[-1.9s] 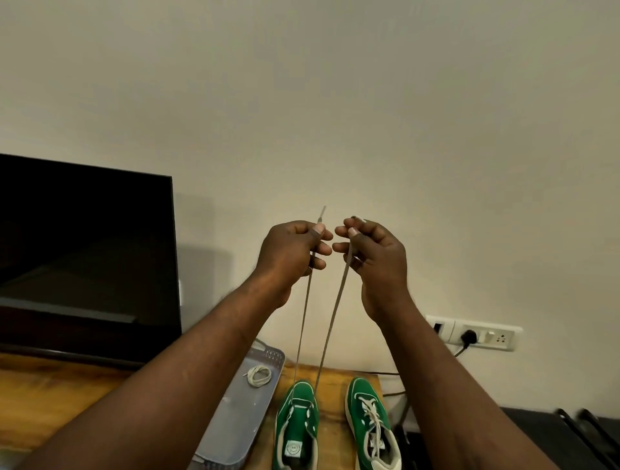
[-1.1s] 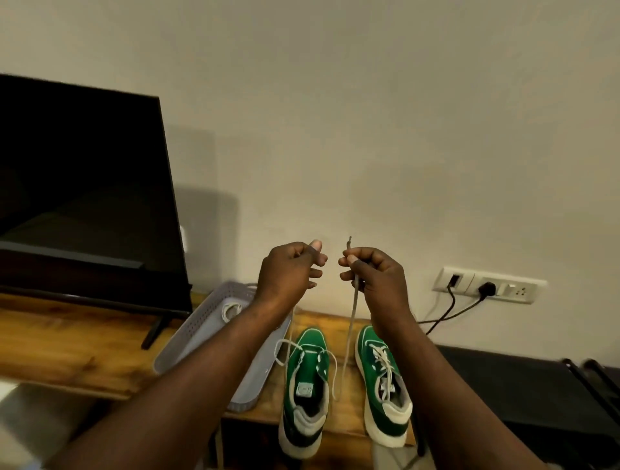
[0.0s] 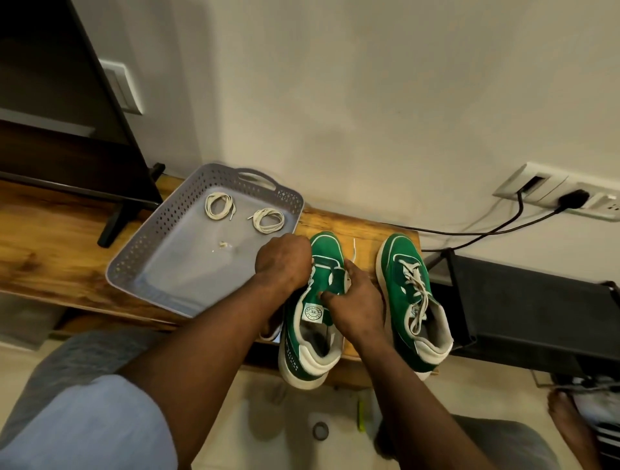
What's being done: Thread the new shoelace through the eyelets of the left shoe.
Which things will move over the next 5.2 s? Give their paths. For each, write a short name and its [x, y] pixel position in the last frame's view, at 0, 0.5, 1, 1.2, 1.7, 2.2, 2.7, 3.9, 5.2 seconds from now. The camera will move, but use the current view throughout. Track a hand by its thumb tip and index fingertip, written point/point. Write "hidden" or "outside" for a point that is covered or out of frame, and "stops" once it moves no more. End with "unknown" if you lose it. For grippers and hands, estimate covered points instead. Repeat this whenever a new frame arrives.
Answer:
green and white sneaker: [314, 312] [313, 311] [335, 350] stops
white shoelace: [327, 266] [304, 266] [307, 262] [337, 277] [460, 329] [527, 259] [504, 240] [499, 234] [349, 291]
left hand: [302, 257]/[298, 252] [289, 247]/[297, 244] [294, 230]/[309, 204] [322, 162]/[343, 162] unknown
right hand: [323, 291]/[346, 257] [318, 293]/[338, 261] [344, 265]/[355, 254] [391, 212]/[393, 202] unknown

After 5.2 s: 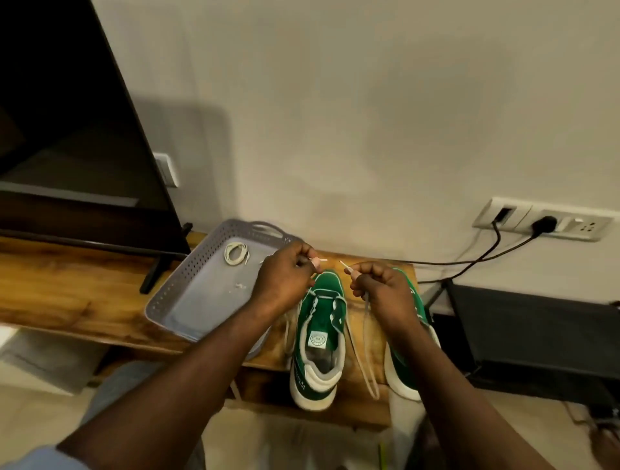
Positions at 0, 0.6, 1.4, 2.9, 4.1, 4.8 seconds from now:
green and white sneaker: [319, 340] [322, 321] [321, 324] [328, 326] [332, 330] [332, 331]
white shoelace: [341, 312] [325, 298] [313, 300] [315, 299] [308, 287] [320, 304]
left hand: [316, 258]/[318, 259] [326, 314]/[316, 296] [303, 312]/[313, 305] [320, 319]/[319, 307] [267, 240]/[273, 239] [322, 294]/[318, 298]
right hand: [358, 278]/[349, 276] [336, 301]/[333, 304] [325, 301]/[325, 304] [324, 308]/[323, 308] [325, 316]/[328, 297] [327, 319]/[328, 287]

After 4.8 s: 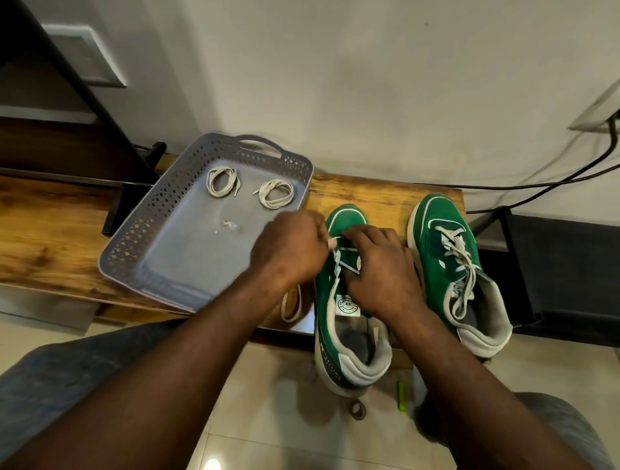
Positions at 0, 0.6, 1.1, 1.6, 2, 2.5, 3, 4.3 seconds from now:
white shoelace: [331, 250] [331, 246] [315, 227] [335, 251] [330, 248] [334, 250] [335, 252] [334, 221]
left hand: [334, 237]/[328, 243] [332, 229]/[334, 222] [292, 181]/[291, 192] [337, 242]/[336, 238] [326, 241]/[320, 245] [322, 228]/[326, 221] [325, 245]/[321, 245] [347, 164]/[360, 162]
right hand: [341, 269]/[344, 226] [343, 267]/[343, 227] [341, 267]/[345, 228] [347, 268]/[348, 229] [343, 266]/[357, 216] [346, 266]/[355, 219] [347, 268]/[355, 223] [388, 224]/[384, 225]

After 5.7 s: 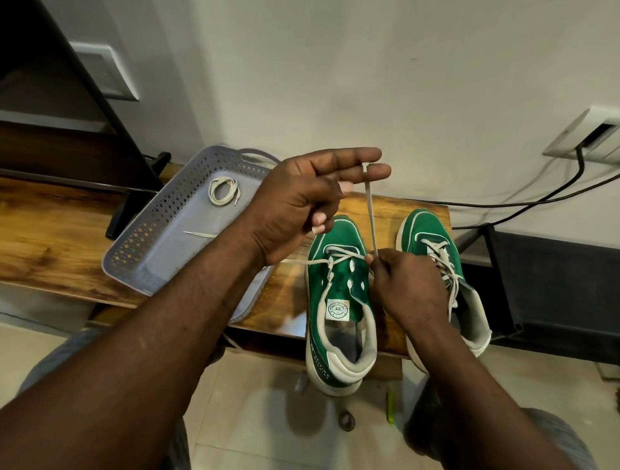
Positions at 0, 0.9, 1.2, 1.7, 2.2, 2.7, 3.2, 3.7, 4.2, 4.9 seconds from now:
white shoelace: [339, 252] [346, 258] [350, 257] [350, 259] [346, 257] [355, 259] [356, 259] [356, 258] [362, 261] [354, 259]
left hand: [341, 184]/[366, 162] [346, 256]/[340, 261] [343, 258]/[342, 265] [346, 262]/[347, 268] [340, 263]/[347, 263] [355, 260]/[353, 265] [354, 259]/[352, 269] [352, 256]/[354, 265] [359, 271]/[361, 274] [351, 261]/[352, 267]
right hand: [373, 252]/[375, 263] [339, 276]/[361, 254] [367, 264]/[370, 258] [372, 282]/[366, 268] [347, 258]/[358, 254] [372, 260]/[366, 262] [371, 260]/[364, 262] [371, 262]/[362, 266] [372, 262]/[364, 266] [367, 259]/[358, 267]

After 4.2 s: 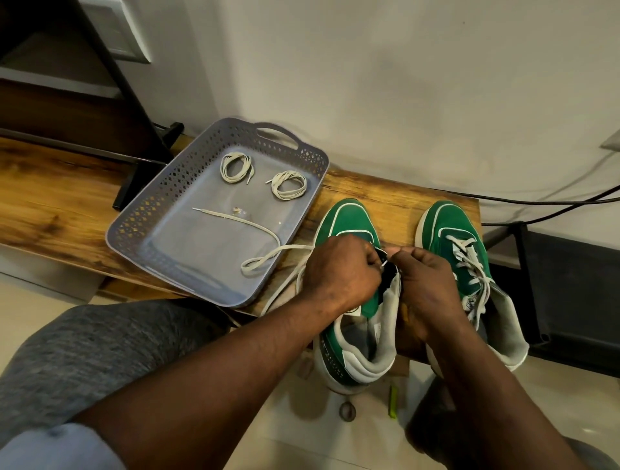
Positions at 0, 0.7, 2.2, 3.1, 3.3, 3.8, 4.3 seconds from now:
green and white sneaker: [355, 300] [351, 301] [344, 301] stops
white shoelace: [380, 254] [371, 250] [368, 253] [368, 255] [385, 249] [374, 242] [383, 245]
left hand: [376, 264]/[378, 268] [368, 253]/[368, 259] [365, 255]/[362, 255] [370, 263]/[377, 236] [363, 266]/[378, 235] [367, 255]/[369, 232] [366, 255]/[372, 234]
right hand: [391, 256]/[382, 260] [386, 252]/[375, 261] [381, 257]/[379, 271] [384, 242]/[384, 246] [471, 201]/[461, 205] [374, 245]/[388, 223] [391, 233]/[424, 226]

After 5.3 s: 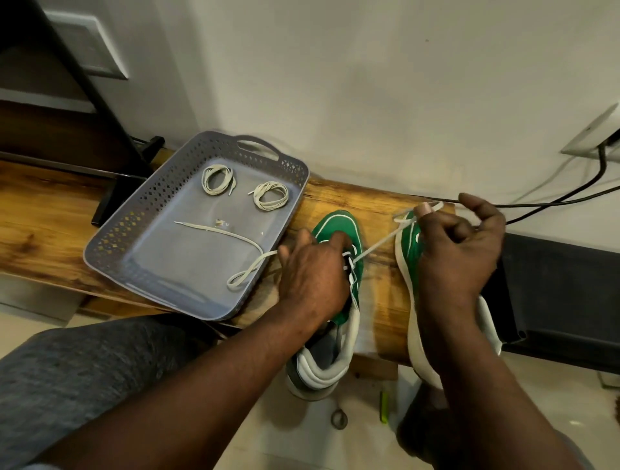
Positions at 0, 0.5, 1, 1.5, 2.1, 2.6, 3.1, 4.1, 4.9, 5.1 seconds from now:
white shoelace: [366, 252] [367, 252] [362, 251] [351, 258] [374, 247] [384, 262] [373, 256] [342, 244] [339, 253] [335, 251]
left hand: [342, 269]/[348, 240] [347, 266]/[352, 235] [347, 268]/[349, 225] [321, 249]/[334, 244] [356, 233]/[366, 224] [374, 266]/[366, 257] [354, 265]/[347, 261] [329, 239]/[324, 240] [345, 275]/[327, 262] [330, 283]/[324, 264]
right hand: [421, 209]/[458, 202] [410, 217]/[451, 202] [366, 244]/[394, 224] [376, 236]/[395, 224] [400, 216]/[412, 198] [453, 195]/[456, 180] [472, 208]/[458, 190] [395, 240]/[398, 197] [363, 239]/[357, 229] [349, 241]/[344, 233]

